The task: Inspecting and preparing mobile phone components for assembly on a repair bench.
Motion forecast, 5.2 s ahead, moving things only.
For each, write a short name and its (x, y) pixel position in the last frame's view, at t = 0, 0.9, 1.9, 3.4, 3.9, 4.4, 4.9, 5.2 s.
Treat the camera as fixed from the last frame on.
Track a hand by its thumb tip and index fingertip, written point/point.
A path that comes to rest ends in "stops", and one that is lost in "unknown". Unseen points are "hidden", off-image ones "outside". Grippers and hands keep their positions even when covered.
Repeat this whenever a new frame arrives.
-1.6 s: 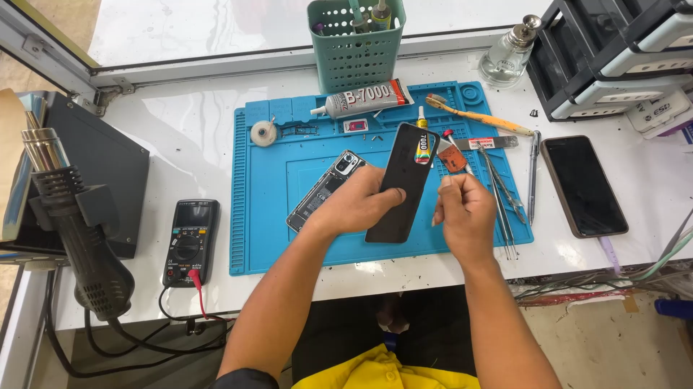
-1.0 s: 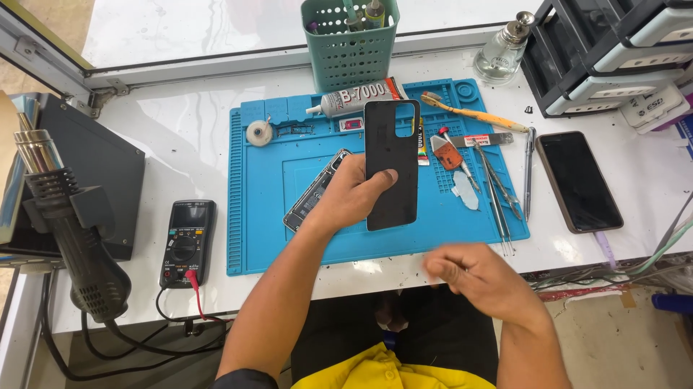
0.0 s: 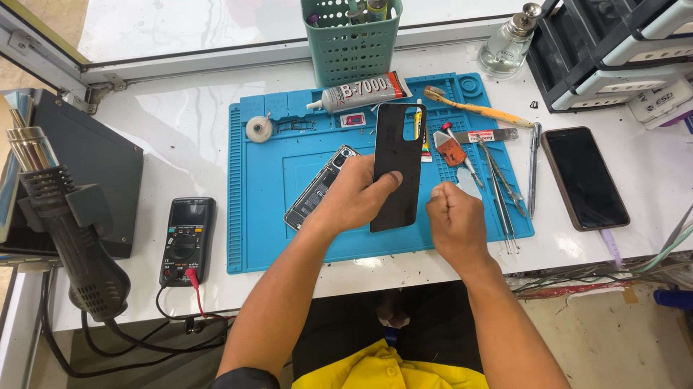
black phone back cover: (397, 165) (394, 161) (395, 163) (394, 166) (402, 179) (410, 185) (409, 199) (410, 236)
left hand: (400, 167)/(403, 191) (396, 164)/(405, 184) (397, 164)/(400, 188) (397, 165)/(406, 166) (405, 179)/(415, 174) (414, 186)/(419, 205) (410, 203)/(405, 221) (412, 246)/(402, 259)
right hand: (441, 194)/(434, 215) (466, 237)/(474, 216) (438, 206)/(429, 217) (470, 300)/(475, 290) (459, 274)/(446, 277) (434, 202)/(430, 215) (460, 191)/(451, 203) (457, 191)/(451, 176)

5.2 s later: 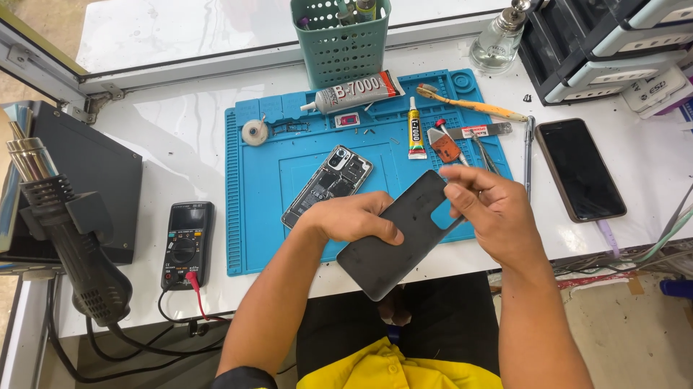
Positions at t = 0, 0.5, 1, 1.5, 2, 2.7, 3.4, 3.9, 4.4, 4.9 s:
black phone back cover: (405, 233) (399, 176) (381, 165) (413, 176) (372, 155) (334, 139) (324, 140) (330, 140) (331, 138) (345, 147)
left hand: (406, 243)/(397, 256) (445, 224)/(439, 188) (412, 182)/(416, 167) (423, 190)/(437, 172) (389, 178)/(401, 169) (362, 153)/(374, 153) (353, 145)/(378, 160) (360, 146)/(381, 164) (363, 146)/(382, 163) (380, 158)/(393, 166)
right hand: (450, 187)/(444, 172) (457, 180)/(452, 183) (431, 181)/(420, 194) (451, 195)/(439, 206) (431, 193)/(422, 207) (445, 211)/(438, 222) (429, 266)/(424, 289) (444, 331)/(425, 320) (476, 303)/(464, 298) (404, 197)/(403, 182)

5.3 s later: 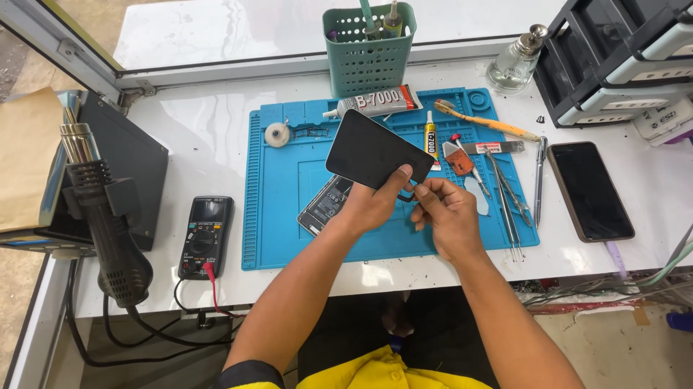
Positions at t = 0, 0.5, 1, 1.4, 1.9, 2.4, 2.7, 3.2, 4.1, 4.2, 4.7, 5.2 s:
black phone back cover: (380, 155) (387, 163) (385, 161) (385, 162) (366, 147) (383, 155) (388, 160) (396, 167) (393, 161) (393, 160) (394, 164) (389, 158)
left hand: (399, 167)/(410, 174) (407, 171)/(418, 175) (407, 169)/(420, 173) (406, 169)/(415, 174) (394, 160)/(403, 172) (406, 174)/(419, 176) (408, 179)/(421, 182) (417, 175)/(420, 194) (409, 185)/(423, 184) (412, 186)/(425, 186) (403, 178)/(418, 191) (398, 173)/(412, 184)
right hand: (419, 186)/(415, 193) (425, 192)/(416, 204) (418, 192)/(416, 201) (424, 187)/(420, 205) (428, 191)/(416, 209) (427, 188)/(422, 200) (427, 192)/(420, 200) (431, 195)/(420, 203) (452, 186)/(440, 185) (443, 188)/(439, 187) (435, 189)/(425, 212) (444, 184)/(429, 197)

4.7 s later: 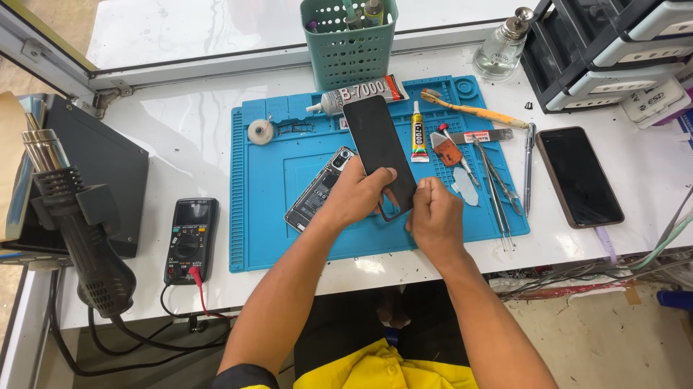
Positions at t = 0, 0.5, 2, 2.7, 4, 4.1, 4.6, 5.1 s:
left hand: (389, 172)/(405, 185) (383, 167)/(399, 178) (387, 169)/(385, 199) (382, 167)/(386, 192) (387, 175)/(389, 198) stops
right hand: (423, 182)/(414, 205) (432, 177)/(417, 190) (411, 184)/(406, 191) (430, 182)/(418, 198) (407, 195)/(406, 203) (412, 195)/(410, 202) (408, 192)/(404, 200) (416, 191)/(409, 198)

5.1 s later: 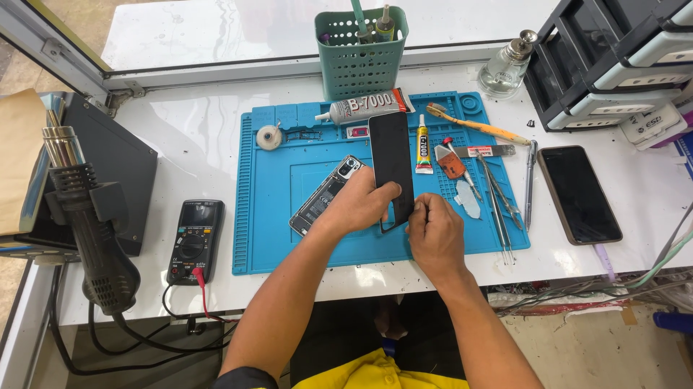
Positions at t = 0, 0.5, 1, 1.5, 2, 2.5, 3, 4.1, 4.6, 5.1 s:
black phone back cover: (392, 171) (386, 166) (388, 169) (395, 174) (390, 169) (395, 175) (398, 177) (404, 187) (406, 191) (402, 192)
left hand: (397, 186)/(396, 212) (394, 179)/(390, 209) (394, 184)/(391, 211) (398, 188)/(397, 212) (394, 185)/(391, 212) (400, 190)/(396, 218) (402, 190)/(399, 216) (407, 204)/(403, 226) (408, 209)/(400, 230) (402, 194)/(407, 208)

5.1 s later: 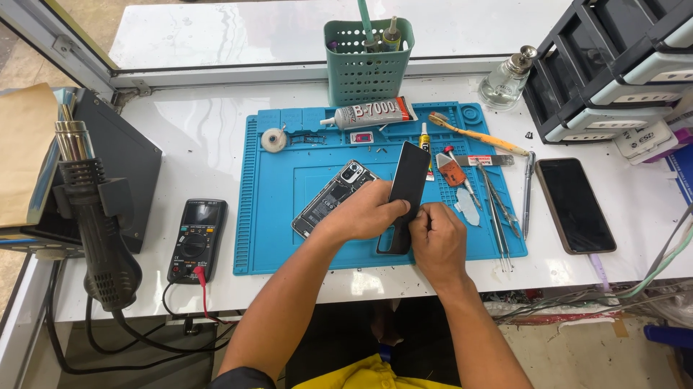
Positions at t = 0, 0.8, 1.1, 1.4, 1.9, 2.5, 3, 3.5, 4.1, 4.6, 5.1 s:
black phone back cover: (405, 198) (404, 193) (408, 194) (412, 202) (408, 197) (401, 187) (411, 198) (413, 206) (403, 198) (409, 201) (414, 210)
left hand: (405, 199)/(410, 213) (404, 196)/(413, 210) (408, 200)/(410, 217) (413, 206)/(403, 224) (409, 199)/(406, 221) (407, 184)/(408, 209) (412, 199)/(411, 220) (417, 205)/(404, 227) (405, 196)/(401, 222) (411, 200)/(403, 224) (418, 210)/(402, 230)
right hand: (425, 210)/(418, 219) (424, 209)/(420, 213) (424, 207)/(417, 212) (428, 208)/(422, 212) (445, 204)/(433, 211) (441, 204)/(429, 211) (427, 204)/(423, 206) (433, 207)/(425, 213) (466, 207)/(455, 208) (430, 204)/(424, 210) (432, 209)/(425, 214)

